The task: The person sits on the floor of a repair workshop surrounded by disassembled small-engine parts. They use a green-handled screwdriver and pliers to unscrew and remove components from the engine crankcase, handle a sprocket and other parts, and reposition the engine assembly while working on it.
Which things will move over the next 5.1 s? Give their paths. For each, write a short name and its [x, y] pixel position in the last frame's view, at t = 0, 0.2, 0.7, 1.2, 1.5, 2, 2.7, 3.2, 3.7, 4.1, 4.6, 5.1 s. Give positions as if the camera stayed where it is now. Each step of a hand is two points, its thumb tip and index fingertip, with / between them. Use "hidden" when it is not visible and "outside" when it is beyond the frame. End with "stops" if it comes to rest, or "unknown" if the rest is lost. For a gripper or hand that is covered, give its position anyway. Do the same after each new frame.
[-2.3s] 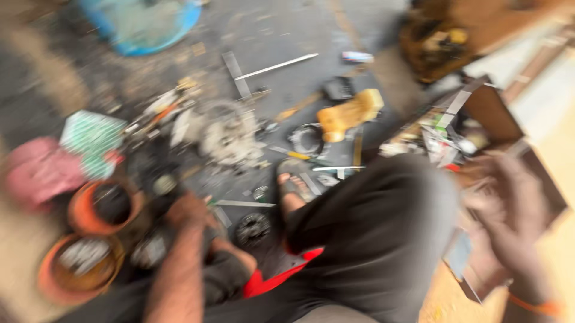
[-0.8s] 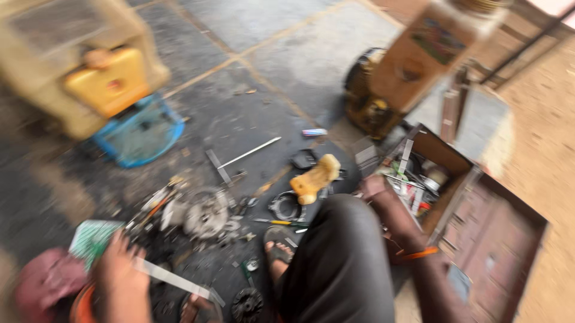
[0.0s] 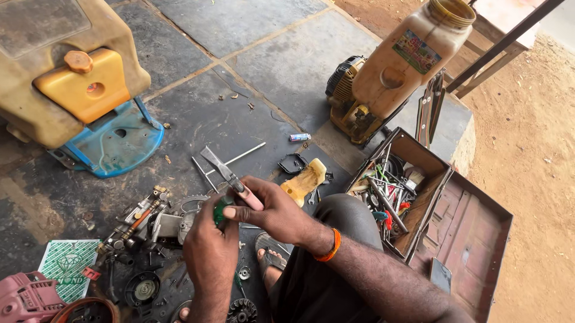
large green-handled screwdriver: [221, 211] [231, 212] [242, 211] [243, 206] [245, 207] [246, 204] [244, 206] [245, 205] [245, 206] [251, 203] [266, 189] [260, 183]
pink-handled pliers: [235, 182] [236, 182] [254, 180] [257, 180] [255, 179] [254, 178] [252, 179] [253, 180] [251, 181] [263, 179] [297, 169] [295, 167]
left hand: [234, 213]/[222, 194] [242, 212]/[229, 197] [252, 208]/[245, 198] [253, 206]/[246, 199] [254, 204]/[248, 199] [254, 206]/[248, 198] [254, 204]/[248, 198] [255, 206]/[247, 199] [254, 206]/[248, 199] [258, 204]/[251, 194] [269, 196]/[255, 186] [261, 186]/[245, 178]
right hand: [228, 213]/[229, 199] [228, 211]/[230, 197] [248, 205]/[246, 189] [256, 203]/[253, 181] [255, 203]/[256, 181] [259, 202]/[255, 180] [254, 203]/[254, 179] [258, 203]/[254, 180] [255, 205]/[253, 183] [267, 203]/[259, 182] [285, 190]/[285, 170] [276, 180]/[281, 170]

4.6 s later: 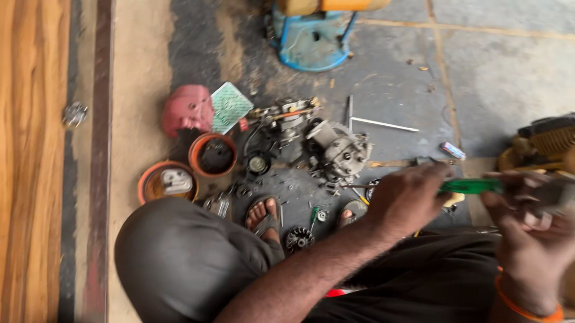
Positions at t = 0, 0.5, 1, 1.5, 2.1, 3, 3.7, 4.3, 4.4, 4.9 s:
large green-handled screwdriver: [458, 187] [453, 175] [446, 173] [448, 173] [443, 166] [450, 171] [450, 171] [444, 191] stops
pink-handled pliers: [541, 199] [523, 194] [517, 187] [492, 190] [498, 184] [504, 182] [524, 174] [512, 184] stops
left hand: [454, 195]/[449, 174] [452, 178]/[441, 158] [449, 168]/[438, 154] [458, 178]/[457, 155] [466, 156]/[444, 155] [463, 168]/[454, 157] [454, 173]/[453, 155] [453, 186]/[442, 172] [451, 189]/[444, 173] [444, 188]/[445, 168]
right hand: [492, 206]/[520, 189] [477, 187]/[496, 182] [469, 181]/[491, 173] [457, 189]/[482, 172] [507, 169]/[485, 177] [512, 170]/[485, 178] [508, 185]/[498, 175] [470, 209]/[484, 193] stops

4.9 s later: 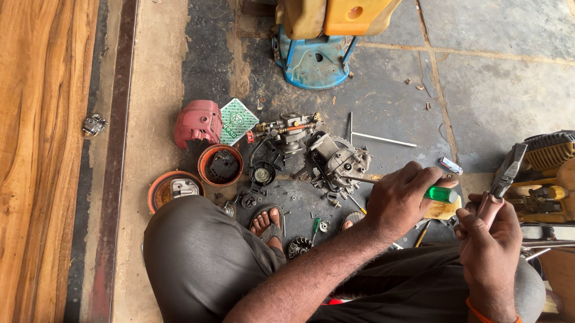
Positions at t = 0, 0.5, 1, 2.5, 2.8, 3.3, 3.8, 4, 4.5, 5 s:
large green-handled screwdriver: [435, 193] [437, 195] [438, 198] [443, 207] [445, 182] [443, 172] [444, 180] [442, 177] [440, 178] [437, 170]
pink-handled pliers: [499, 189] [500, 188] [507, 199] [498, 271] [499, 259] [495, 251] [507, 251] [504, 251] [500, 252] [515, 242]
left hand: [437, 192]/[437, 173] [446, 192]/[438, 176] [441, 198]/[440, 178] [450, 211]/[438, 194] [458, 183]/[437, 170] [458, 175]/[435, 160] [446, 184]/[437, 165] [443, 181]/[434, 162] [444, 183]/[433, 162] [453, 167]/[430, 157]
right hand: [465, 212]/[474, 199] [465, 211]/[476, 198] [471, 220]/[481, 208] [446, 285]/[475, 278] [448, 276]/[475, 270] [450, 271]/[473, 262] [455, 267]/[481, 266] [453, 270]/[479, 266] [451, 268]/[476, 262] [461, 260]/[490, 253]

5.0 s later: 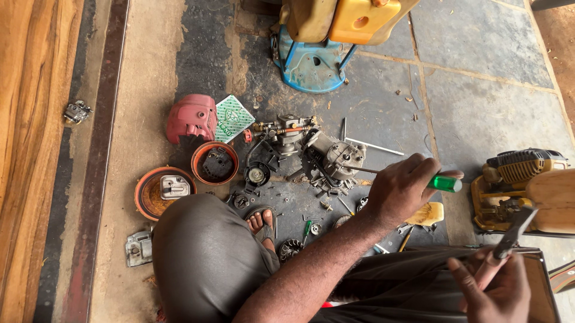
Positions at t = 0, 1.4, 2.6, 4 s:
large green-handled screwdriver: [438, 183] [443, 144] [437, 160] [442, 172]
pink-handled pliers: [500, 249] hidden [510, 220] hidden
left hand: [452, 181]/[433, 171] [449, 147]/[433, 138] [440, 168]/[427, 151] [446, 175]/[435, 163]
right hand: [453, 264]/[479, 259] [451, 198]/[469, 184] [466, 246]/[486, 240] [464, 221]/[488, 205]

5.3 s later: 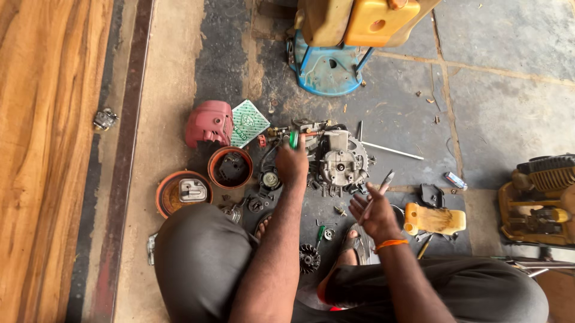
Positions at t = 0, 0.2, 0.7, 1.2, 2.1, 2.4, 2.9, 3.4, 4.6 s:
large green-handled screwdriver: [294, 141] [303, 157] [314, 178] [315, 183] [331, 171] [335, 181] [334, 178] [336, 165] [496, 229]
pink-handled pliers: [377, 194] [372, 192] [386, 194] [398, 209] [407, 190] [410, 190] [405, 196] [413, 178] [560, 232]
grey metal engine crankcase: [341, 161] [341, 161] [359, 180] [363, 202] [367, 191] [369, 199] [365, 202] [372, 183] [369, 174]
large toothed metal sprocket: [354, 154] [354, 154] [354, 154] [354, 154] [354, 154] [354, 154] [354, 154] [360, 193] [351, 188]
left hand: [303, 131]/[296, 142] [315, 150]/[312, 168] [327, 169]/[325, 182] [324, 178]/[323, 188] [344, 167]/[327, 169] [348, 173]/[330, 170] [346, 170]/[336, 175] [355, 158]/[335, 157] [496, 216]/[494, 208]
right hand: [368, 182]/[367, 192] [367, 175]/[356, 185] [378, 186]/[366, 184] [391, 203]/[381, 205] [390, 190]/[382, 192] [392, 196]/[386, 193] [388, 203]/[382, 203] [398, 177]/[390, 176] [513, 244]/[511, 234]

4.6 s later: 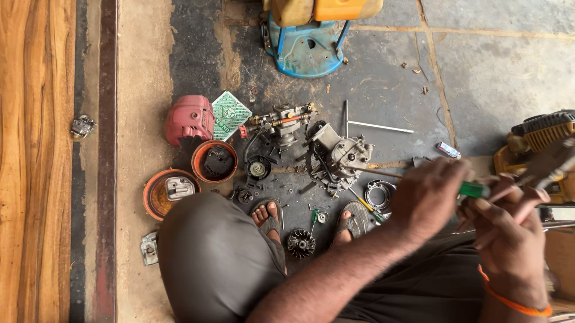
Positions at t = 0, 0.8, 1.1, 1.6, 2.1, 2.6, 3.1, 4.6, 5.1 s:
large green-handled screwdriver: [467, 189] [473, 168] [465, 159] [460, 156] [460, 158] [467, 160] [472, 164] [469, 166] [473, 163]
pink-handled pliers: [530, 184] [540, 167] [524, 154] [517, 150] [518, 155] [531, 158] [517, 181] [534, 164] [533, 162]
left hand: [467, 175]/[464, 167] [474, 174]/[469, 153] [465, 162]/[460, 142] [464, 154]/[455, 139] [470, 158]/[461, 143] [478, 160]/[466, 149] [479, 169]/[463, 153] [483, 166]/[469, 152] [481, 164]/[469, 151]
right hand: [483, 203]/[481, 193] [492, 168]/[496, 190] [481, 153]/[491, 183] [473, 150]/[484, 186] [468, 153]/[480, 158] [494, 159]/[490, 161] [515, 168]/[502, 165] [507, 173]/[503, 170] [500, 175]/[500, 170]

